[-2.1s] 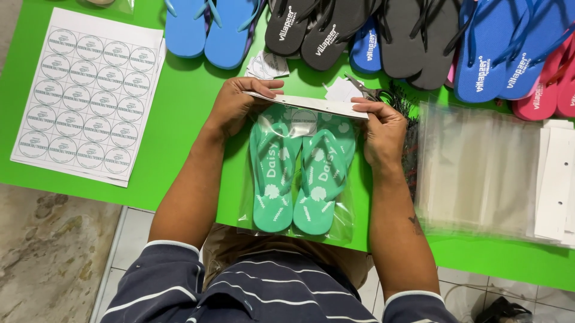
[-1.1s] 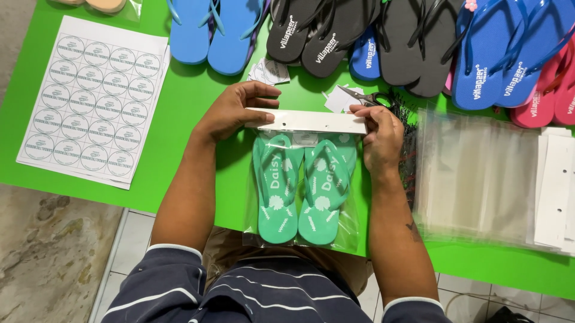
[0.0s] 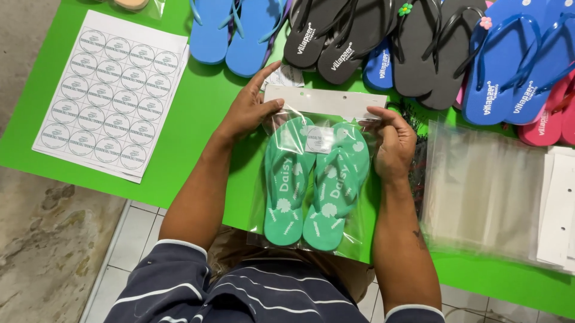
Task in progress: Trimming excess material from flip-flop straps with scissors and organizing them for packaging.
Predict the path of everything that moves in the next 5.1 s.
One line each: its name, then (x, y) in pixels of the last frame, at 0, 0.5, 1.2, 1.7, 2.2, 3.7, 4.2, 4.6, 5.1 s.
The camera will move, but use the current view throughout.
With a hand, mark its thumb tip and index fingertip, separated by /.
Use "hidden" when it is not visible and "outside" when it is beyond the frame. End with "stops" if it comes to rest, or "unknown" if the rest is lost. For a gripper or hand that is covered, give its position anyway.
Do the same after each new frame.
clear bag of green Daisy flip-flops: (314, 172) (303, 169) (307, 166) (304, 162) (303, 157) (313, 150) (322, 133) (324, 138) (312, 149)
left hand: (288, 102)/(282, 57) (261, 94)/(287, 80) (280, 95)/(282, 100) (284, 106)/(279, 99) (284, 97)/(279, 92) (271, 101)/(277, 115) (267, 190)/(268, 177) (296, 185)/(292, 177) (276, 194)/(274, 184)
right hand: (378, 129)/(371, 108) (368, 119)/(373, 111) (381, 114)/(382, 110) (362, 124)/(373, 109) (358, 127)/(357, 124) (357, 123)/(358, 123) (372, 121)/(372, 123) (390, 117)/(374, 121) (371, 120)/(364, 130)

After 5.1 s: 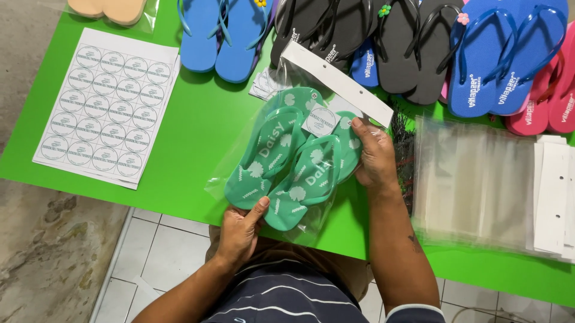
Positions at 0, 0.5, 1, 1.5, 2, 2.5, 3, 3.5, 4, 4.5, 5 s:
clear bag of green Daisy flip-flops: (301, 150) (296, 149) (188, 57) outside outside outside outside outside stops
left hand: (267, 195)/(265, 185) (267, 184)/(265, 198) (172, 124)/(171, 124) outside outside outside outside outside (322, 120)/(326, 113) (346, 125)/(344, 121) (339, 122)/(330, 132)
right hand: (354, 118)/(349, 128) (360, 114)/(347, 114) (348, 120)/(322, 122) (332, 125)/(329, 112) (330, 124)/(327, 112) (327, 125)/(326, 114) (325, 125)/(323, 117) (325, 125)/(321, 118) (326, 124)/(321, 124) (326, 136)/(331, 142) (318, 142)/(327, 149)

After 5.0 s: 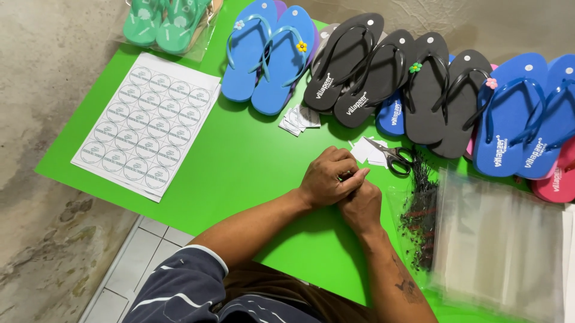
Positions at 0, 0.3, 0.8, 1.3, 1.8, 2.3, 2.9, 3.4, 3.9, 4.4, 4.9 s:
light blue flip-flop with yellow flower: (282, 61) (282, 61) (287, 59) (294, 53) (384, 85) (378, 83) (378, 83) (392, 85) (336, 143) (347, 150) (339, 147)
light blue flip-flop with white flower: (247, 49) (247, 49) (253, 35) (263, 30) (348, 62) (349, 68) stops
left hand: (363, 168)/(353, 176) (351, 147)/(335, 162) (279, 50)/(258, 48) (286, 30)/(278, 37) (377, 80)/(363, 81) (330, 138)/(328, 124) (334, 142)/(338, 139) (334, 143)/(339, 141) (343, 137)/(333, 136) (359, 148)/(349, 144) (334, 120)/(337, 140)
right hand: (339, 183)/(347, 191) (332, 180)/(334, 184) (333, 180)/(332, 174) (331, 180)/(332, 173) (333, 181)/(333, 176) (334, 178)/(331, 175) (373, 130)/(408, 121) (389, 120)/(393, 121) (354, 170)/(352, 172) (403, 166)/(404, 156) (406, 165)/(401, 156)

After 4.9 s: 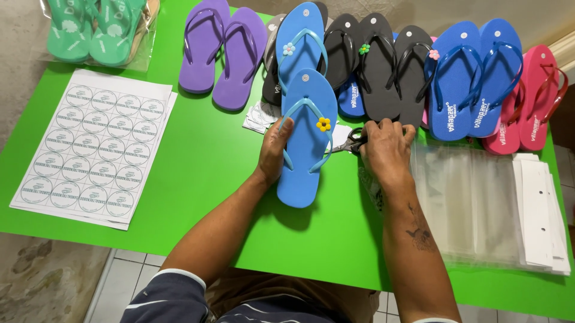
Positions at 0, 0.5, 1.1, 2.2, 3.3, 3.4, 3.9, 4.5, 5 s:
light blue flip-flop with yellow flower: (305, 138) (291, 131) (321, 149) (308, 151) (314, 157) stops
black-handled scissors: (351, 144) (350, 139) (380, 142) (341, 167) stops
left hand: (296, 112)/(302, 131) (247, 113)/(278, 93) (323, 137)/(320, 128) (310, 133)/(308, 126) (315, 140)/(316, 132) (316, 141)/(316, 133) (315, 140)/(315, 133) (318, 145)/(318, 136) (317, 140)/(316, 132)
right hand: (372, 144)/(367, 137) (372, 140)/(370, 132) (354, 146)/(368, 140) (335, 178)/(343, 192) (335, 178)/(354, 185) (335, 179)/(353, 185) (335, 179)/(354, 184) (338, 183)/(353, 188) (337, 181)/(352, 189)

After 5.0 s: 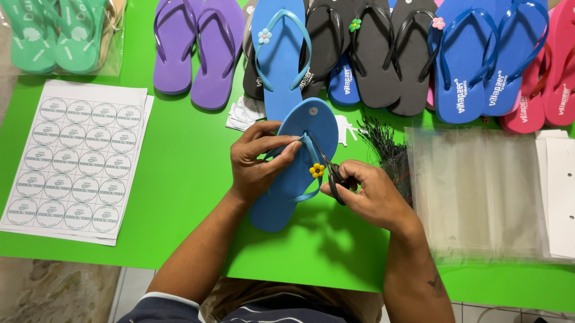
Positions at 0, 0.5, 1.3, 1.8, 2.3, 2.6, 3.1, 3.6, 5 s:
light blue flip-flop with yellow flower: (295, 165) (295, 165) (293, 164) (296, 166) (297, 167) (300, 183) (310, 175) (316, 174) (352, 207)
black-handled scissors: (330, 170) (328, 172) (328, 173) (328, 170) (333, 169) (375, 139) (395, 143) (406, 139) (366, 139)
left hand: (298, 143)/(295, 135) (298, 144)/(295, 137) (294, 143)/(291, 136) (297, 144)/(294, 136) (297, 145)/(294, 137) (302, 149)/(308, 147) (291, 130)/(300, 136) (277, 123)/(306, 131) (308, 156)/(320, 149)
right hand: (325, 186)/(342, 193) (322, 186)/(342, 190) (327, 182)/(344, 190) (324, 185)/(341, 189) (331, 184)/(347, 191) (348, 153)/(363, 147) (358, 141)/(383, 139) (367, 136)/(389, 138) (344, 157)/(359, 145)

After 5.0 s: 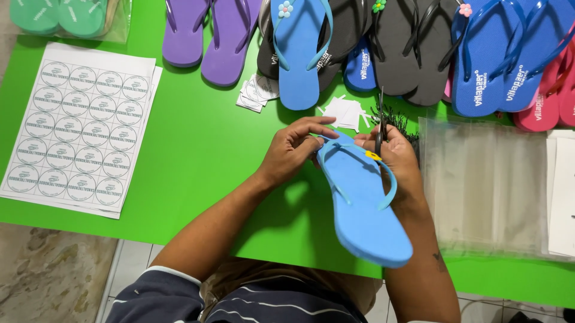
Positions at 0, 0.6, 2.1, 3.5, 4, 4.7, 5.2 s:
light blue flip-flop with yellow flower: (361, 193) (337, 191) (346, 181) (304, 181) (292, 175) (298, 184) (298, 187)
black-handled scissors: (381, 126) (381, 123) (390, 130) (378, 138) (345, 175) (329, 178) (329, 176)
left hand: (321, 139)/(334, 133) (324, 142)/(318, 103) (320, 150)/(329, 134) (311, 129)/(301, 134) (310, 126)/(300, 129) (304, 132)/(293, 137) (303, 135)/(293, 140)
right hand: (357, 143)/(372, 131) (356, 133)/(378, 126) (354, 147)/(376, 135) (357, 146)/(354, 169) (336, 188)/(347, 204) (318, 187)/(343, 213) (319, 187)/(343, 207)

